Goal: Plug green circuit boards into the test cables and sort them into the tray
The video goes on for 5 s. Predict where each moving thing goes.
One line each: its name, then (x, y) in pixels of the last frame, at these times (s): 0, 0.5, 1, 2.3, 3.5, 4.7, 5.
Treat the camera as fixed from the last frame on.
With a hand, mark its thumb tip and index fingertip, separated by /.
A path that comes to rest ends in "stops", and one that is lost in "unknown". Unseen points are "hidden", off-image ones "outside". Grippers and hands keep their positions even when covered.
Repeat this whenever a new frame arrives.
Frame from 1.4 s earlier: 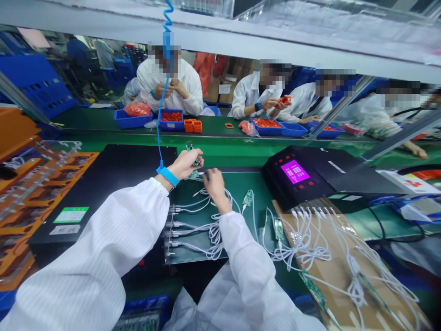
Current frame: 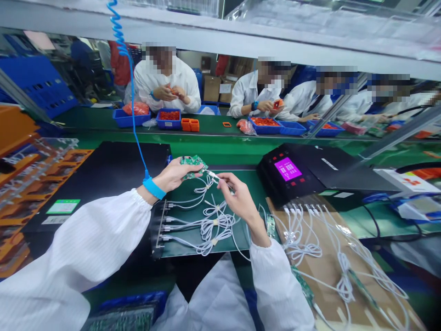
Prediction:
green circuit board: (197, 164) (202, 161) (203, 159) (206, 151) (211, 176) (186, 172) (186, 172)
green circuit board: hidden (189, 159) (189, 159) (189, 151) hidden (222, 195) (216, 200)
thin white stick: (225, 173) (224, 185) (224, 182) (241, 180) hidden (232, 188) (227, 189)
left hand: (205, 166)/(200, 163) (208, 164)/(197, 156) (207, 162)/(194, 152) (202, 151)/(195, 148) (217, 173)/(219, 173) (227, 192)/(235, 190) (218, 196)/(229, 191)
right hand: (218, 181)/(214, 179) (217, 174)/(212, 179) (218, 170)/(213, 180) (237, 166)/(232, 171) (222, 182)/(223, 178) (234, 196)/(231, 194) (231, 198)/(228, 196)

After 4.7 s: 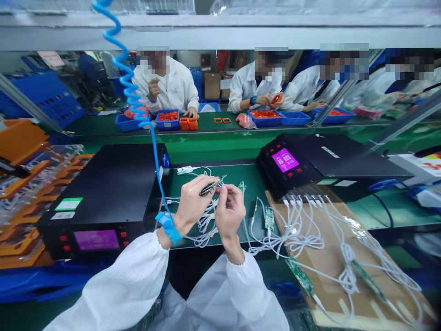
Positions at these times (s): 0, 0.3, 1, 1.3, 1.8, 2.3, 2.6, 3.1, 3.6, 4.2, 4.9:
green circuit board: (210, 188) (205, 192) hidden hidden hidden hidden (192, 203) (191, 202) (193, 191) (186, 181) (190, 177)
green circuit board: hidden hidden hidden hidden hidden hidden (184, 193) (182, 194) (180, 188) (174, 181) (177, 181)
thin white stick: (221, 180) (215, 181) hidden hidden hidden (218, 171) (213, 157) hidden hidden (230, 181) (228, 181)
left hand: (216, 184)/(222, 182) (207, 188)/(216, 183) (204, 187)/(214, 178) (204, 185)/(212, 176) (209, 188)/(215, 178) (208, 184)/(212, 174) (197, 185)/(193, 186) (189, 192)/(185, 184) (190, 184)/(190, 180) (186, 173)/(184, 172) (191, 172)/(188, 176)
right hand: (223, 188)/(221, 187) (218, 190)/(217, 188) (216, 184)/(216, 183) (215, 185)/(212, 182) (216, 184)/(213, 181) (224, 173)/(224, 172) (214, 159)/(213, 159) (192, 176)/(192, 174) (224, 189)/(220, 188) (216, 185)/(213, 186) (209, 187)/(206, 190)

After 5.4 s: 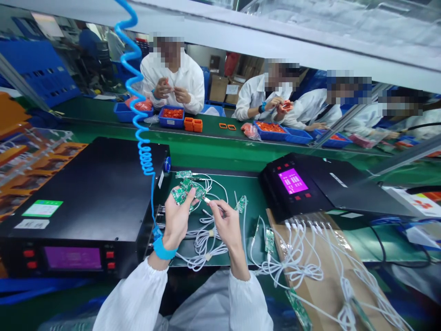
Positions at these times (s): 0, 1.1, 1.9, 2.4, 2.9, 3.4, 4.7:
green circuit board: (195, 189) (186, 190) (190, 189) (192, 190) (202, 191) stops
green circuit board: (180, 195) (171, 198) (176, 199) (178, 201) (182, 201) (196, 204) hidden
thin white stick: (235, 198) hidden hidden hidden (230, 184) hidden (213, 198)
left hand: (198, 188)/(191, 188) (186, 189)/(180, 189) (188, 190)/(187, 195) (190, 191)/(188, 197) (196, 193)/(191, 189) (205, 199)/(204, 198) (210, 206)/(212, 202)
right hand: (211, 202)/(205, 206) (235, 196)/(233, 194) (234, 195)/(231, 193) (239, 195)/(236, 194) (233, 187)/(231, 187) (211, 206)/(207, 201) (215, 206)/(211, 203)

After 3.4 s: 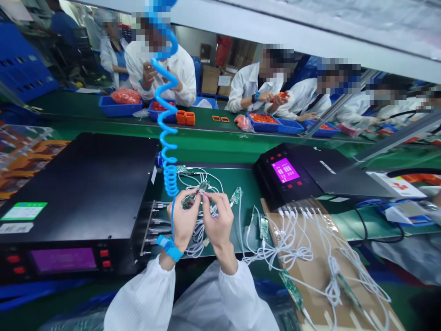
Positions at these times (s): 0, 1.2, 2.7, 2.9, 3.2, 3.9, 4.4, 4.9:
green circuit board: (191, 198) hidden (180, 199) (182, 199) (186, 197) (189, 194) (190, 194) (193, 196)
thin white stick: hidden (208, 190) hidden hidden hidden (216, 219) (214, 220) hidden
left hand: (200, 192)/(199, 191) (205, 198)/(207, 194) (181, 192)/(182, 188) (185, 191)/(186, 190) (186, 189)/(185, 187) (184, 185)/(179, 181) (187, 187)/(183, 184) (196, 190)/(191, 187)
right hand: (207, 198)/(202, 194) (210, 199)/(206, 196) (210, 211)/(211, 215) (209, 207)/(210, 208) (209, 205)/(207, 207) (205, 210)/(199, 208) (203, 211)/(195, 208) (202, 212)/(194, 215)

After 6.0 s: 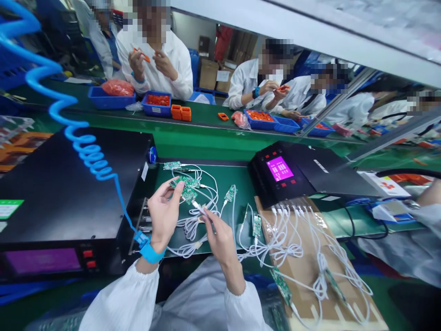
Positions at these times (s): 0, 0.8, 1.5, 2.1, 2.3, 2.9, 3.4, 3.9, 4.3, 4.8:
green circuit board: (185, 191) (194, 210) (196, 211) (196, 220) (197, 220) hidden hidden hidden (192, 196) (177, 212)
thin white stick: (211, 223) (212, 229) (214, 233) hidden hidden hidden hidden hidden hidden hidden
white test cable: (195, 246) (191, 247) (195, 246) (193, 249) (192, 249) (190, 250) (189, 250) (187, 251) (183, 254) (197, 247)
left hand: (184, 183)/(179, 178) (195, 212)/(197, 207) (198, 214)/(201, 209) (199, 220)/(202, 219) (199, 221)/(202, 220) (198, 223)/(204, 219) (193, 221)/(197, 218) (190, 220)/(194, 217) (156, 233)/(168, 217) (71, 245)/(83, 220)
right hand: (205, 221)/(201, 207) (201, 222)/(196, 216) (208, 224)/(204, 221) (205, 230)/(204, 224) (206, 229)/(204, 224) (205, 225)/(202, 223) (199, 223)/(195, 221) (197, 222)/(191, 220) (181, 207)/(179, 205) (159, 236)/(155, 232)

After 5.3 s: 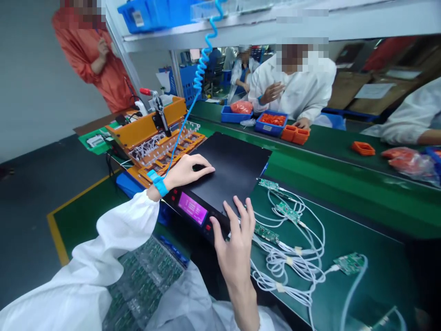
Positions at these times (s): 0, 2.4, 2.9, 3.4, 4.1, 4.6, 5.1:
green circuit board: (350, 264) (350, 264) (362, 265) outside outside outside (423, 275)
white test cable: (347, 302) (347, 302) (347, 302) outside outside outside hidden
left hand: (215, 170)/(215, 171) (280, 244)/(280, 238) outside outside unknown
right hand: (216, 217)/(222, 200) (396, 321)/(386, 308) (387, 286)/(379, 272) outside unknown

